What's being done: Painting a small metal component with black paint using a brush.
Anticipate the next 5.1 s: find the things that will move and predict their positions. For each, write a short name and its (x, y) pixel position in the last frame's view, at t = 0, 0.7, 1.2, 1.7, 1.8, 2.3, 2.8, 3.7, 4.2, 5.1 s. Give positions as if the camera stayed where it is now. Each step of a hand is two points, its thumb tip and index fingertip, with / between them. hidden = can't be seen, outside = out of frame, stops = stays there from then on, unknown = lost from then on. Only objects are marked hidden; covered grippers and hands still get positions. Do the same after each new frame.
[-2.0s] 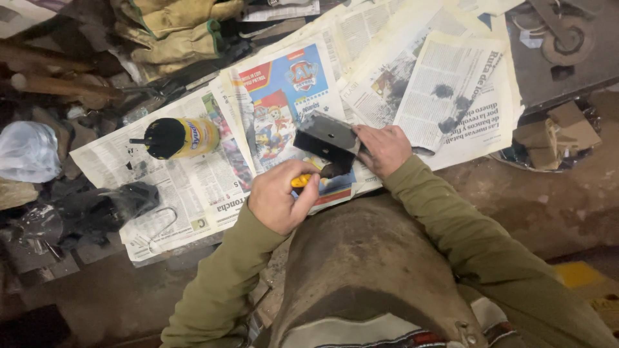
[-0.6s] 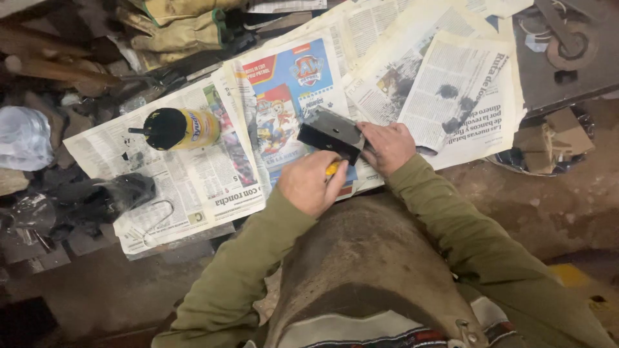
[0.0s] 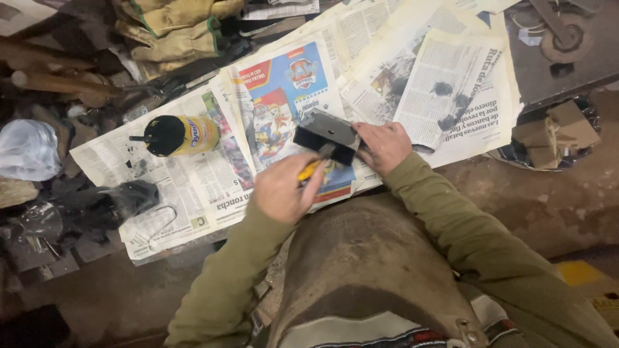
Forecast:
yellow-handled paintbrush: (315, 163) (299, 157) (272, 165) (241, 162) (250, 168) (310, 163) (202, 171) (137, 131) (150, 132) (101, 164)
small box-shaped metal component: (327, 137) (327, 137) (328, 136) (333, 130) (333, 132) (332, 136) (345, 132) (356, 127) (356, 128) (348, 128)
left hand: (322, 167)/(315, 160) (309, 157)/(300, 153) (277, 164)/(272, 161) (242, 177)/(231, 162) (247, 184)/(236, 167) (317, 170)/(305, 156) (199, 183)/(185, 168) (141, 138)/(132, 132) (152, 133)/(143, 129) (72, 171)/(79, 167)
right hand: (357, 154)/(353, 123) (358, 154)/(354, 124) (356, 153)/(354, 121) (358, 151)/(354, 125) (356, 153)/(353, 125) (358, 155)/(352, 124) (359, 149)/(358, 125) (358, 149)/(367, 131) (358, 150)/(363, 128) (350, 147)/(359, 124)

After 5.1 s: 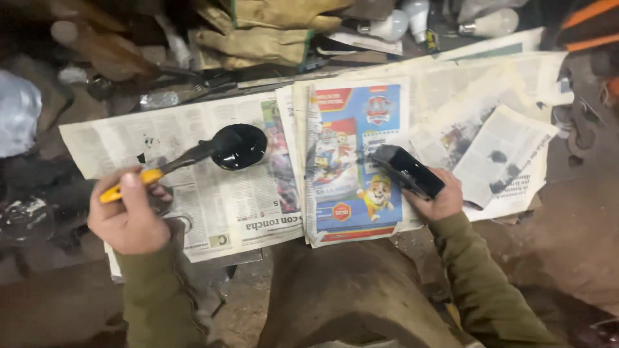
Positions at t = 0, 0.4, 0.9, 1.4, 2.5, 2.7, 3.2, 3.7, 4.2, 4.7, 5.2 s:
yellow-handled paintbrush: (162, 171) (205, 210) (396, 200) (420, 188) (420, 170) (419, 178) (436, 173) (430, 168) (409, 167) (361, 197) (317, 237)
small box-shaped metal component: (407, 172) (404, 169) (394, 170) (393, 170) (395, 172) (396, 171) (396, 171) (394, 169) (399, 172) (406, 179) (403, 183)
left hand: (128, 177)/(131, 170) (148, 231)/(188, 224) (392, 207)/(390, 194) (419, 199)/(421, 185) (428, 176)/(423, 167) (429, 176)/(420, 168) (438, 175)/(435, 163) (430, 175)/(433, 166) (409, 181)/(411, 171) (344, 208)/(342, 195) (295, 257)/(291, 243)
right hand: (405, 190)/(419, 171) (406, 194)/(419, 175) (408, 200)/(420, 176) (406, 202)/(419, 176) (405, 204)/(419, 177) (408, 203)/(422, 177) (407, 203)/(422, 176) (408, 203)/(421, 176) (412, 202)/(423, 177) (420, 186)/(405, 143) (412, 171)/(381, 162)

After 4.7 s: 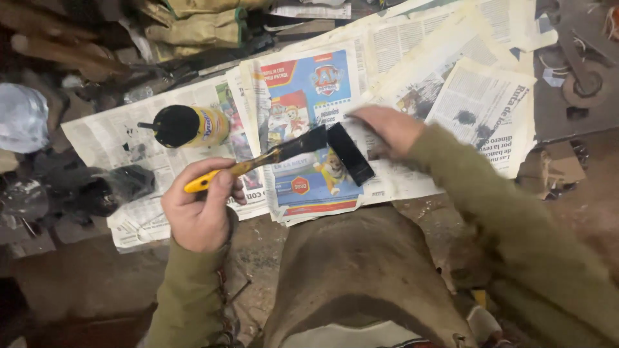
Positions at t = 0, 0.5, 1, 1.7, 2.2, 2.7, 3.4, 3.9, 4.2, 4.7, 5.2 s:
yellow-handled paintbrush: (251, 164) (242, 208) (264, 212) (314, 207) (322, 203) (314, 211) (290, 218) (287, 212) (300, 203) (336, 220) (378, 211)
small box-shaped metal component: (353, 151) (358, 156) (359, 161) (345, 173) (344, 173) (343, 174) (344, 174) (355, 170) (381, 158) (378, 157) (376, 155)
left hand: (227, 174)/(231, 164) (217, 225)/(217, 214) (253, 222)/(242, 211) (326, 213)/(312, 202) (329, 206)/(318, 191) (324, 212)/(312, 205) (297, 226)/(289, 219) (293, 220)/(285, 212) (298, 221)/(289, 205) (342, 230)/(333, 218) (387, 221)/(376, 211)
right hand: (371, 158)/(347, 113) (368, 143)/(334, 137) (375, 158)/(371, 137) (371, 176)/(359, 148) (370, 176)/(358, 149) (370, 180)/(357, 151) (368, 179)/(357, 150) (383, 172)/(369, 145) (401, 160)/(396, 134) (400, 165)/(396, 133) (405, 160)/(399, 136)

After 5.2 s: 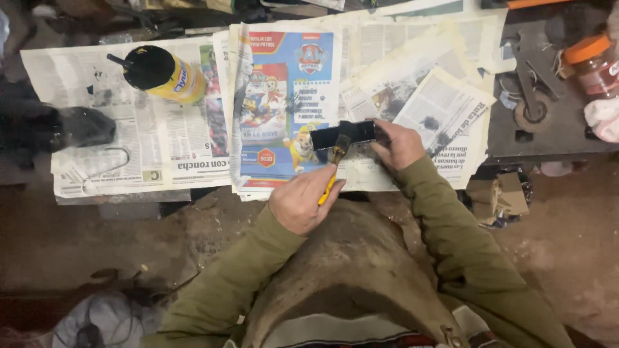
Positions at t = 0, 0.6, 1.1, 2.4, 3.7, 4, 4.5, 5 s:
yellow-handled paintbrush: (334, 169) (361, 163) (340, 187) (252, 168) (265, 153) (228, 153) (218, 163) (222, 171)
small box-shaped metal component: (344, 135) (342, 137) (342, 136) (347, 138) (331, 156) (332, 154) (330, 152) (336, 145)
left hand: (341, 183)/(332, 167) (363, 178)/(357, 162) (342, 207)/(338, 191) (244, 183)/(238, 169) (261, 160)/(258, 151) (221, 156)/(221, 150) (206, 165)/(208, 159) (208, 174)/(208, 167)
right hand: (370, 145)/(368, 120) (371, 145)/(370, 126) (369, 145)/(372, 120) (364, 142)/(363, 120) (363, 165)/(362, 142) (364, 165)/(363, 141) (360, 165)/(362, 141) (355, 166)/(364, 144)

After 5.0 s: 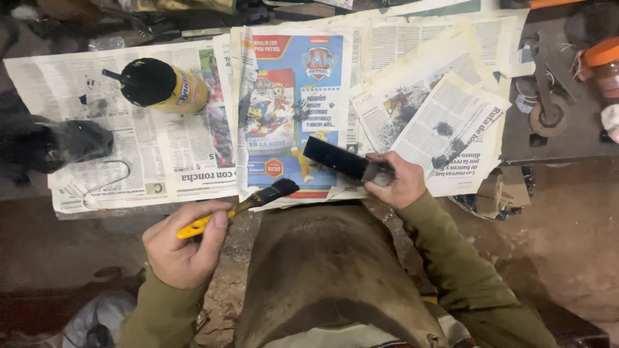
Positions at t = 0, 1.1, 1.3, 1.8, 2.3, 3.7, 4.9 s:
yellow-handled paintbrush: (237, 209) (261, 231) (300, 269) outside outside outside outside
small box-shaped metal component: (345, 160) (408, 310) outside outside outside outside outside
left hand: (222, 213)/(222, 206) (222, 223)/(242, 215) (273, 259)/(286, 249) outside outside outside outside
right hand: (365, 181)/(374, 159) (403, 341)/(423, 314) outside outside outside outside outside

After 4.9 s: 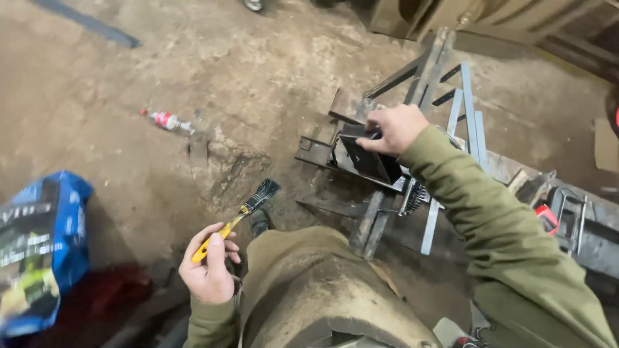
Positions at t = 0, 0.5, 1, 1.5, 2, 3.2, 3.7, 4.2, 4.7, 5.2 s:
yellow-handled paintbrush: (238, 219) (172, 165) (162, 156) (163, 156) (164, 155) (196, 147) (311, 199) (398, 256) (468, 338) outside
small box-shaped metal component: (368, 155) (334, 147) (331, 156) (332, 159) (327, 154) (351, 149) (351, 149) (351, 149) (351, 149) hidden
left hand: (215, 235)/(220, 224) (144, 174)/(155, 167) (132, 164)/(144, 157) (134, 162)/(146, 157) (135, 162)/(147, 156) (164, 147)/(176, 144) (286, 191)/(293, 187) (382, 244)/(386, 243) (460, 322)/(462, 321) outside
right hand: (360, 144)/(372, 129) (328, 149)/(327, 133) (329, 152)/(328, 138) (329, 155)/(331, 140) (333, 155)/(332, 142) (427, 148)/(387, 130) (369, 316)/(382, 304) outside outside outside

